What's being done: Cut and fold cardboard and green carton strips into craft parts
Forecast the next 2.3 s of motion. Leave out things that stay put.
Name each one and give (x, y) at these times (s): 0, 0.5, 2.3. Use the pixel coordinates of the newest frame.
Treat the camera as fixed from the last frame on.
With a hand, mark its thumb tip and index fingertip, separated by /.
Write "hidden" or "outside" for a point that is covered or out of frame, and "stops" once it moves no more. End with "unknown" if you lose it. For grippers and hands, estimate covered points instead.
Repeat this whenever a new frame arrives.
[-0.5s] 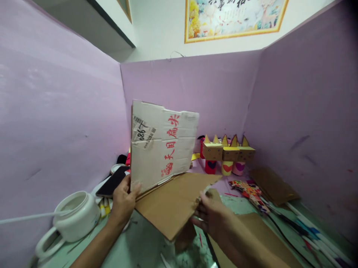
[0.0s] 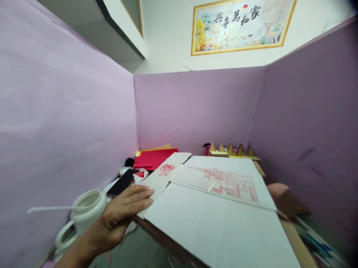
flattened white printed cardboard box: (207, 190) (190, 145) (161, 145)
left hand: (135, 212)/(153, 204) (138, 152)/(140, 139) (134, 124)/(135, 126)

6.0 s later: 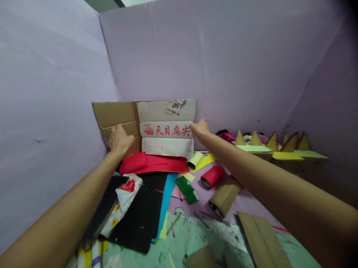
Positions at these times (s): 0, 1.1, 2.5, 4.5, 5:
wide brown cardboard panel: (263, 242) outside hidden hidden hidden
small green-backed cardboard piece: (201, 259) (201, 259) (182, 236) (168, 196) (168, 196)

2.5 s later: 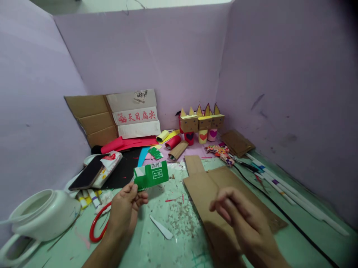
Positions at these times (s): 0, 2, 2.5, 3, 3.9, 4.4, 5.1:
wide brown cardboard panel: (229, 201) hidden (187, 217) (186, 212) stops
long cardboard strip: (195, 167) (211, 202) (214, 193) (216, 184) (204, 191) (212, 204) (212, 204)
small green-backed cardboard piece: (151, 175) (141, 158) (141, 158) (141, 158) (141, 158) (142, 157) (147, 148)
right hand: (223, 199)/(217, 206) (200, 189)/(203, 180) unknown

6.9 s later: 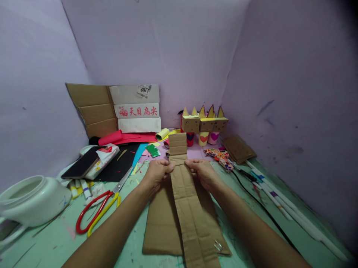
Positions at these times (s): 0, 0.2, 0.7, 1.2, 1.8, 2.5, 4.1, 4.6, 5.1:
wide brown cardboard panel: (173, 220) (173, 220) (173, 220) (173, 220) (173, 220) (173, 220) (119, 145) (117, 147) (117, 147)
long cardboard strip: (190, 212) (190, 211) (191, 212) (196, 223) (196, 226) (194, 224) (192, 219) (186, 216) (193, 190)
small green-backed cardboard piece: (178, 148) (179, 147) (181, 147) (184, 148) (181, 152) (181, 152) (182, 154) (164, 150) (154, 175)
left hand: (178, 165)/(172, 169) (179, 166)/(172, 171) (177, 167)/(171, 171) (178, 165)/(175, 172) (177, 170)/(173, 179) (179, 171)/(173, 179) (120, 149)/(112, 144) (162, 162)/(162, 167) unknown
right hand: (183, 162)/(185, 166) (184, 163)/(188, 166) (187, 166)/(189, 169) (186, 166)/(192, 170) (186, 169)/(193, 172) (184, 170)/(189, 173) (185, 168)/(184, 169) (181, 184)/(180, 192) (218, 178)/(211, 174)

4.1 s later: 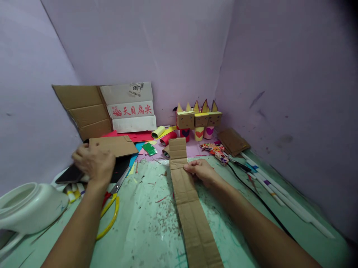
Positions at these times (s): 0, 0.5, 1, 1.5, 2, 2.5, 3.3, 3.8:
long cardboard strip: (191, 212) (184, 211) (190, 186) (203, 191) (203, 194) stops
small green-backed cardboard piece: (178, 150) (160, 148) (151, 173) (139, 210) (146, 212) (144, 211) (148, 208) (150, 210)
left hand: (115, 150)/(106, 145) (158, 160)/(159, 164) unknown
right hand: (182, 164)/(180, 165) (177, 180)/(177, 187) (214, 171)/(207, 168) (169, 217)/(160, 196) (173, 217)/(161, 198) (169, 223)/(161, 200) (169, 223)/(161, 201) (168, 223)/(162, 195)

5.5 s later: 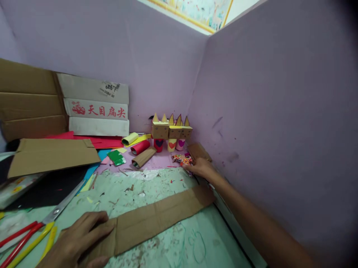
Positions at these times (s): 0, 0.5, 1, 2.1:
small green-backed cardboard piece: hidden (100, 244) (87, 235) (97, 221)
colorful patterned glue gun: (183, 161) (192, 158) (207, 153) (162, 169)

